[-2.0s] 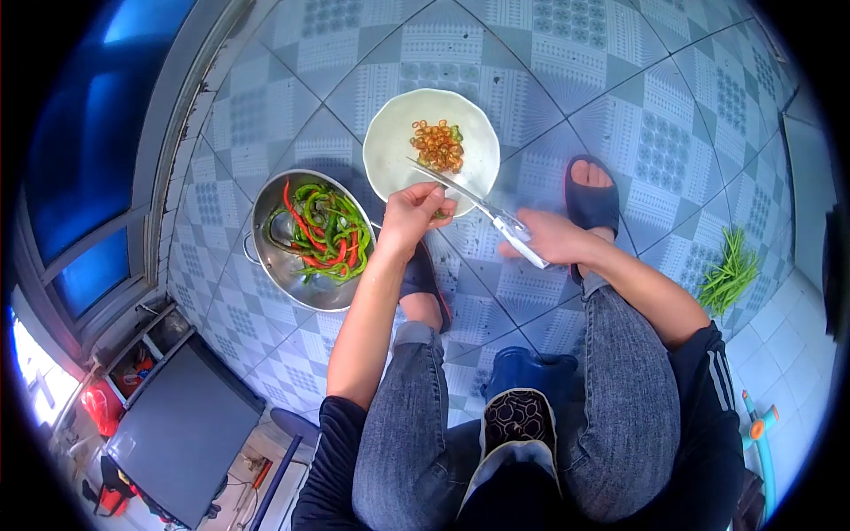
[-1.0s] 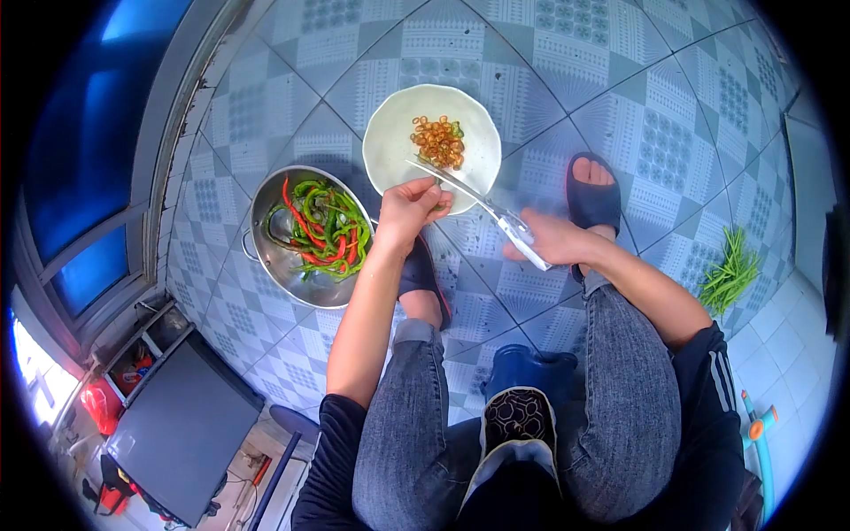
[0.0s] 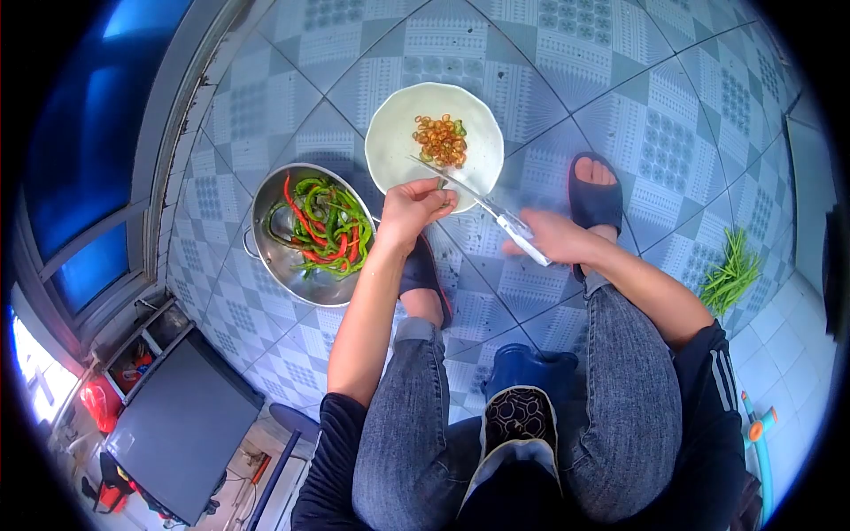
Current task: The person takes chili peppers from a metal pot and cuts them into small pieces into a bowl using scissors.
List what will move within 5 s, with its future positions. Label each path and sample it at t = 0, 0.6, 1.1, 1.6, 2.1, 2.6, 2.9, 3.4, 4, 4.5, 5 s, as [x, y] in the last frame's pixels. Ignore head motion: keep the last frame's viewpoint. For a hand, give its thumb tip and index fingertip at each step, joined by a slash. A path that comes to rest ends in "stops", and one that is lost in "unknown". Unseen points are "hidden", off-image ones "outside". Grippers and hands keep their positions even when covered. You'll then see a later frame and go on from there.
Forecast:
left hand: [443, 185]/[445, 180] [445, 186]/[446, 184] [442, 184]/[445, 180] [438, 181]/[440, 177] [440, 181]/[444, 182] [441, 181]/[443, 179] [441, 181]/[442, 179] [434, 175]/[438, 174] [424, 183]/[429, 175] [429, 181]/[431, 177] [430, 181]/[413, 170]
right hand: [507, 246]/[526, 229] [508, 249]/[525, 227] [508, 249]/[526, 228] [505, 248]/[526, 225] [509, 248]/[527, 228] [504, 244]/[524, 224] [506, 249]/[523, 225] [505, 245]/[521, 224] [489, 245]/[509, 227] [495, 235]/[506, 224] [494, 243]/[515, 223]

